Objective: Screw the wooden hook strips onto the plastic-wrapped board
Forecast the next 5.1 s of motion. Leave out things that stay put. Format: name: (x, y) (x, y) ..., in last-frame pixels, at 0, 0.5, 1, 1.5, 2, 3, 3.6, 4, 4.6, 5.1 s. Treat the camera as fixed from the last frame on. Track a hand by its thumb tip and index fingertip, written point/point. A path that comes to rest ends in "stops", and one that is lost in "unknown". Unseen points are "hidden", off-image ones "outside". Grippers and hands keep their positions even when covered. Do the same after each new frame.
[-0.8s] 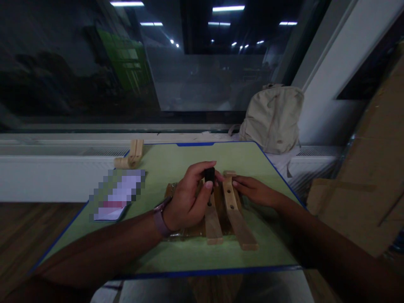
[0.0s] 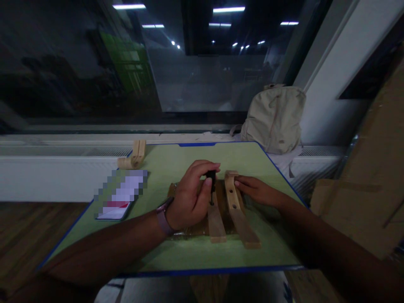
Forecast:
left hand: (210, 182)/(220, 166) (210, 179)/(212, 158) (220, 184)/(222, 160) (218, 187)/(224, 165) (216, 185)/(221, 163) (221, 184)/(224, 165) (215, 185)/(222, 166) (221, 186)/(227, 166) (217, 186)/(223, 163) (217, 186)/(223, 168)

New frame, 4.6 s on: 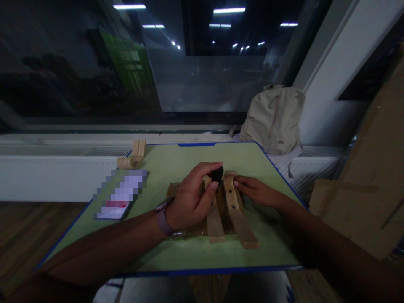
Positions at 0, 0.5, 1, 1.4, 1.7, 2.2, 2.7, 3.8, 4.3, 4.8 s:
left hand: (216, 186)/(222, 164) (216, 186)/(221, 168) (215, 186)/(221, 167) (212, 183)/(218, 164) (216, 187)/(215, 163) (213, 185)/(216, 165) (218, 188)/(219, 172) (211, 182)/(217, 161) (217, 183)/(226, 162) (219, 191)/(223, 175)

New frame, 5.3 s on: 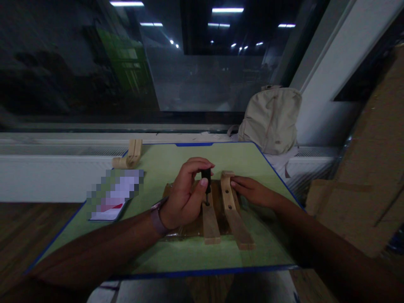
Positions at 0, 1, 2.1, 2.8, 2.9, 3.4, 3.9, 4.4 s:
left hand: (206, 182)/(210, 168) (207, 183)/(210, 162) (211, 184)/(211, 162) (207, 182)/(205, 151) (206, 183)/(211, 159) (207, 181)/(211, 159) (205, 179)/(211, 161) (207, 180)/(215, 164)

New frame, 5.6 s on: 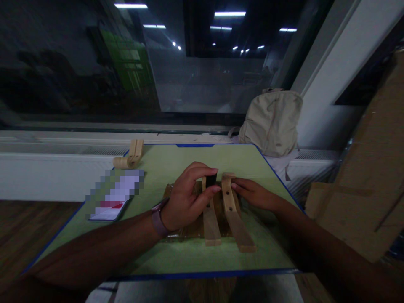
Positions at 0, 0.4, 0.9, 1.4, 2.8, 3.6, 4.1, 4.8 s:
left hand: (216, 189)/(217, 172) (212, 187)/(216, 167) (208, 181)/(214, 161) (213, 186)/(216, 166) (210, 184)/(214, 167) (206, 181)/(214, 163) (207, 183)/(211, 163) (206, 183)/(213, 166)

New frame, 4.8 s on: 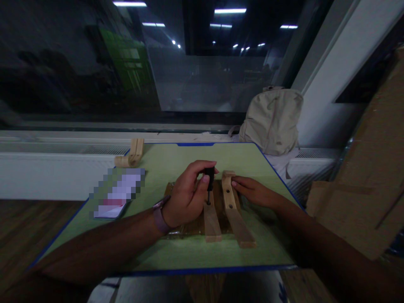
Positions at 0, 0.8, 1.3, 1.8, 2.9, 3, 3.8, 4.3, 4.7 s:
left hand: (207, 181)/(214, 164) (215, 188)/(214, 170) (208, 181)/(214, 163) (211, 183)/(217, 161) (212, 184)/(216, 166) (207, 179)/(213, 161) (218, 188)/(216, 170) (217, 187)/(217, 169) (214, 185)/(216, 167)

